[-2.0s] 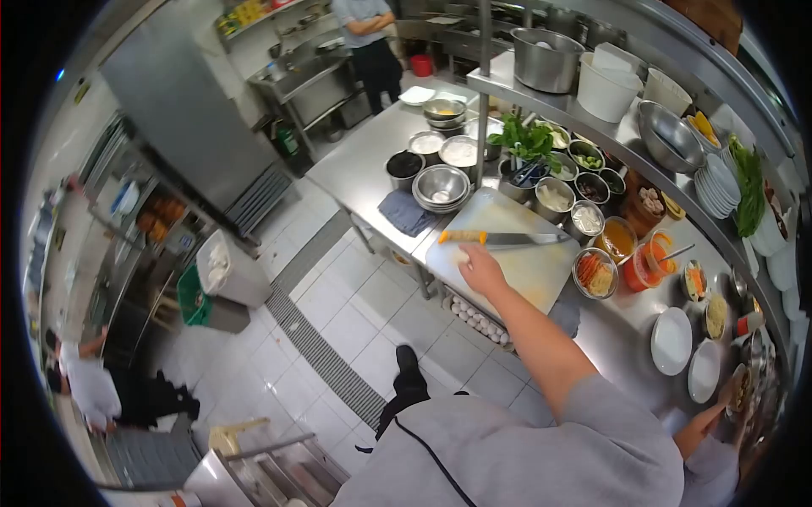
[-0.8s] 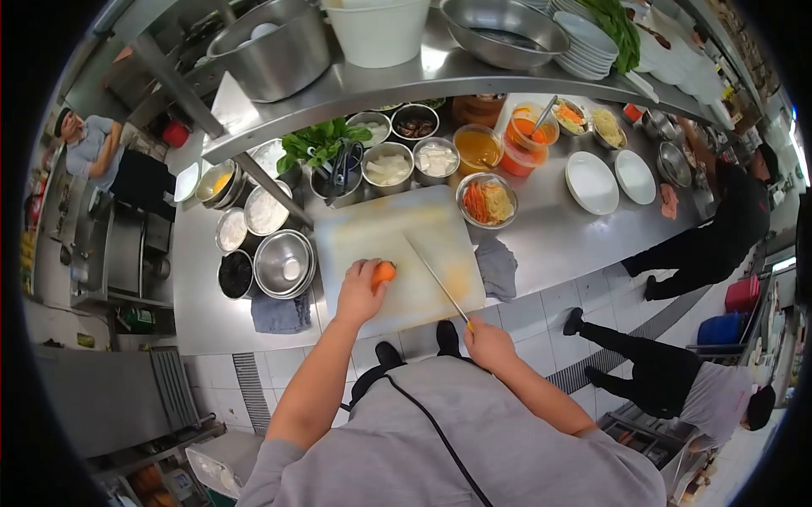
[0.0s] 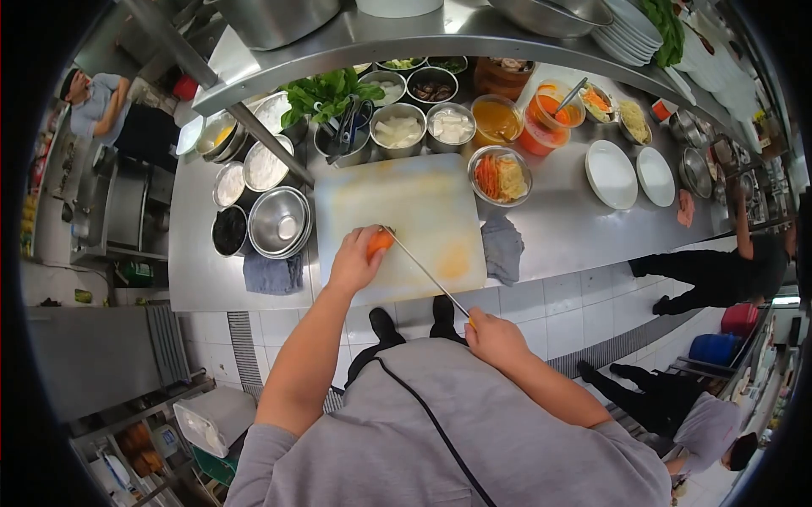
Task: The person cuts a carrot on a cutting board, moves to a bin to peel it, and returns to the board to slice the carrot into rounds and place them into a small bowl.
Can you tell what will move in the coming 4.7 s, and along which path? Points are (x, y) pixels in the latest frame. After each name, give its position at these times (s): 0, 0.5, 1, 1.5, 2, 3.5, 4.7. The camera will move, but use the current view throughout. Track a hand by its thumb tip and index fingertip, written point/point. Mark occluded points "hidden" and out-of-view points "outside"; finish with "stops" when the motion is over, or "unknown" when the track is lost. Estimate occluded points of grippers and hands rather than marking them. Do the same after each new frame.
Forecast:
large knife with yellow handle: (431, 279) (430, 278) (416, 260) (387, 228) (418, 264) (416, 246) (395, 236)
carrot: (378, 242) (378, 241) (376, 241) (375, 242) (366, 233) (374, 243) (300, 409)
left hand: (381, 248)/(377, 224) (379, 247)/(376, 224) (377, 246)/(375, 224) (376, 248)/(375, 225) (373, 245)/(364, 209) (369, 255)/(371, 226) (291, 396)/(289, 394)
right hand: (468, 323)/(477, 320) (465, 324)/(477, 321) (448, 305)/(459, 299) (412, 268)/(423, 263) (442, 300)/(452, 293) (437, 276)/(449, 269) (423, 219)/(415, 208)

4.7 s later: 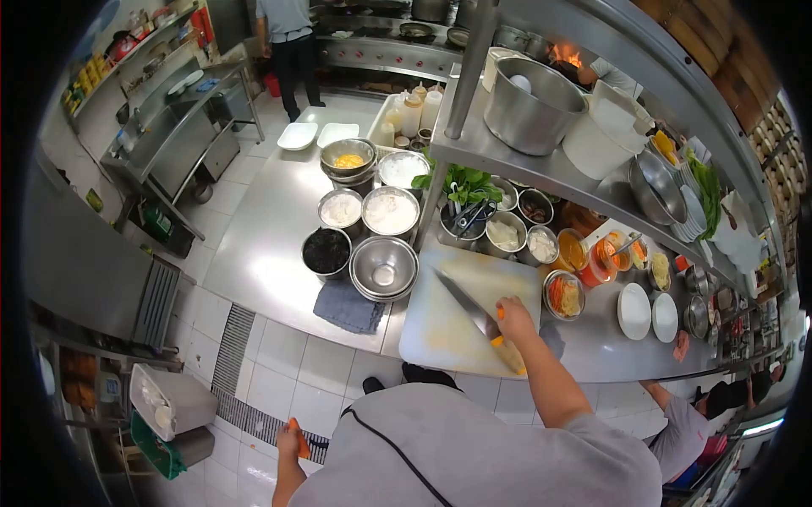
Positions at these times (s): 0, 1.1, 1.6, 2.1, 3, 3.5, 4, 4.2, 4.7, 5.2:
carrot: (299, 439) (329, 463) (354, 485) (366, 494) (249, 486) (245, 504) (218, 494) (169, 478) (113, 419) (108, 422)
metal vegetable peeler: hidden hidden hidden hidden hidden (129, 361) (100, 412) (105, 398) (93, 398) (100, 418)
wide carrot end piece: (500, 312) (502, 291) (506, 226) hidden hidden hidden hidden hidden hidden hidden
left hand: (296, 424)/(293, 422) (329, 456)/(324, 455) (353, 477)/(344, 476) (354, 485)/(349, 484) (236, 482)/(243, 479) (234, 504)/(239, 499) (215, 502)/(214, 494) (164, 483)/(166, 476) (107, 421)/(110, 413) (106, 427)/(107, 418)
right hand: (504, 312)/(501, 301) (490, 304)/(488, 297) (495, 221)/(490, 220) (440, 200)/(445, 188) (342, 187)/(353, 184) (120, 352)/(123, 347) (88, 400)/(89, 397) (90, 381)/(92, 378) (94, 397)/(95, 398) (99, 415)/(99, 414)

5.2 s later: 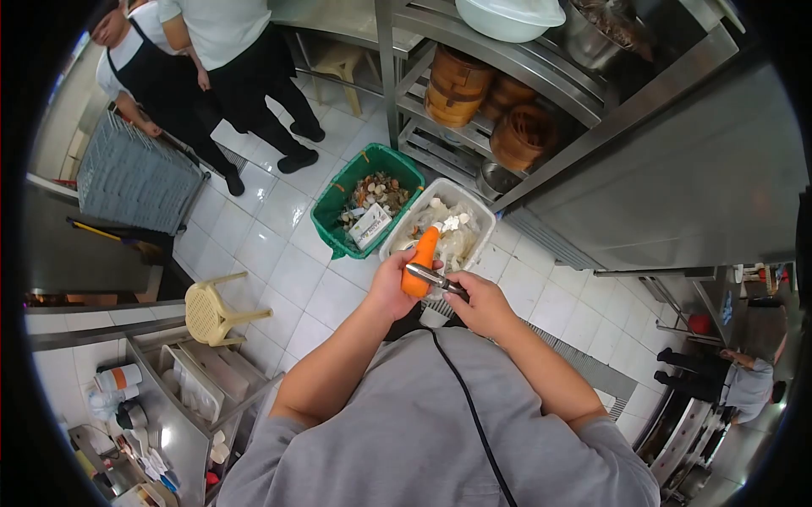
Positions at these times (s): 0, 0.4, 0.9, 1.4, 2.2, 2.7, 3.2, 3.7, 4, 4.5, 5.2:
carrot: (421, 262) (419, 263) (424, 266) (421, 264) (399, 257) (406, 271) (395, 262) (392, 269) (393, 264) (392, 271) (402, 274)
metal vegetable peeler: (435, 279) (433, 287) (432, 293) (426, 287) (412, 278) (430, 249) (405, 282) (431, 244) (400, 283) (428, 247) (433, 241)
left hand: (409, 247)/(429, 247) (409, 247)/(427, 251) (410, 250)/(431, 256) (407, 250)/(426, 254) (386, 241)/(406, 246) (394, 255)/(413, 259) (382, 249)/(401, 252) (379, 255)/(400, 260) (378, 253)/(399, 256) (378, 258)/(400, 262) (388, 260)/(410, 265)
right hand: (446, 293)/(446, 278) (442, 298)/(445, 287) (443, 302)/(445, 287) (437, 293)/(439, 286) (428, 278)/(430, 277) (435, 256)/(440, 256) (416, 290)/(422, 283) (434, 247)/(438, 250) (411, 289)/(417, 283) (434, 255)/(436, 258) (438, 247)/(445, 248)

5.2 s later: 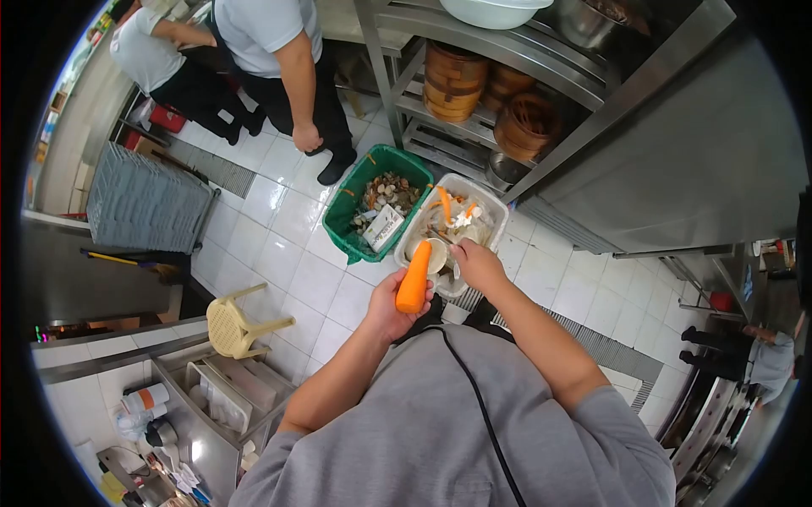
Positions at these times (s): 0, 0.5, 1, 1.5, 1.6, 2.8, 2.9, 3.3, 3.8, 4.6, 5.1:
metal vegetable peeler: (444, 241) (425, 276) (422, 293) (440, 259) (426, 295) (421, 287) (420, 285) (445, 243) (437, 269) (429, 293) (447, 247)
right hand: (450, 247)/(457, 247) (435, 279)/(442, 275) (435, 297)/(440, 289) (450, 266)/(457, 267) (440, 294)/(447, 289) (435, 292)/(436, 282) (435, 290)/(438, 280) (451, 249)/(458, 254) (445, 275)/(453, 272) (443, 298)/(446, 289) (455, 257)/(461, 257)

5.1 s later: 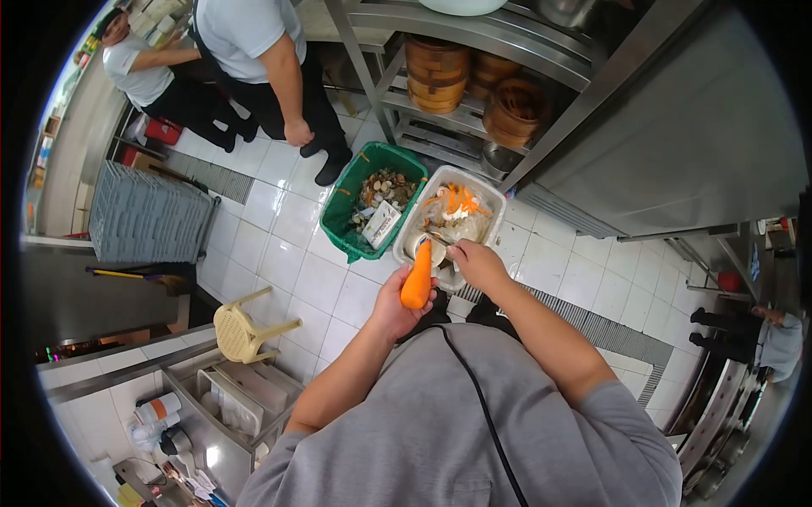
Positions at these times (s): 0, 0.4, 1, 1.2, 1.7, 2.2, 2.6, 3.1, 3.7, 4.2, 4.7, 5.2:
metal vegetable peeler: (440, 241) (426, 285) (421, 287) (428, 272) (423, 284) (449, 238) (423, 289) (444, 255) (462, 236) (443, 285) (448, 242) (496, 257)
right hand: (448, 251)/(455, 251) (439, 290)/(445, 283) (436, 289)/(440, 282) (440, 277)/(445, 270) (438, 287)/(442, 280) (453, 247)/(459, 248) (438, 294)/(442, 285) (456, 262)/(460, 263) (465, 243)/(470, 247) (457, 292)/(461, 282) (453, 242)/(460, 244) (502, 269)/(505, 272)

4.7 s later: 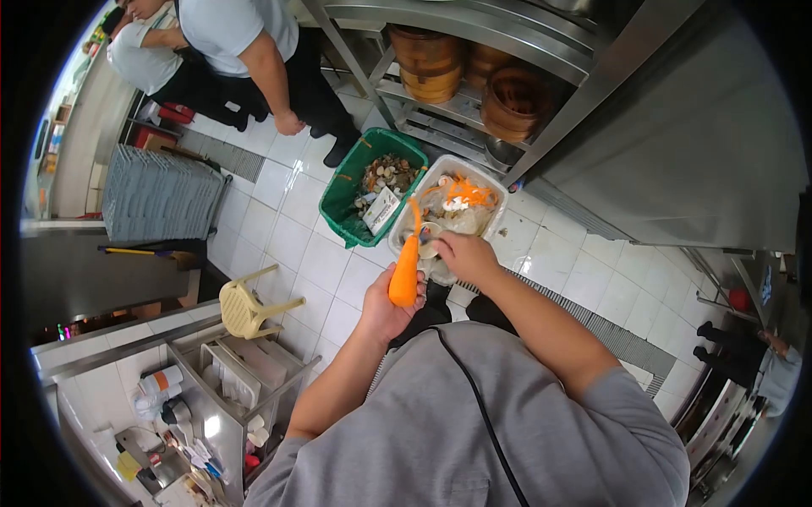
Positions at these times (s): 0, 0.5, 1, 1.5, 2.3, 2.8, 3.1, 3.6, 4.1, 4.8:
carrot: (405, 271) (398, 267) (448, 323) (481, 359) (568, 487) (581, 489) (579, 488) outside outside outside
metal vegetable peeler: (429, 242) (487, 256) (511, 420) (440, 495) outside outside hidden hidden hidden hidden
left hand: (391, 261)/(412, 258) (389, 260)/(407, 258) (387, 294)/(373, 291) (492, 366)/(484, 361) (564, 490)/(575, 481) (596, 488)/(594, 484) (592, 487)/(590, 483) outside outside outside
right hand: (434, 242)/(443, 243) (492, 270)/(497, 272) (503, 424)/(505, 423) (436, 497)/(435, 497) outside outside outside outside outside outside

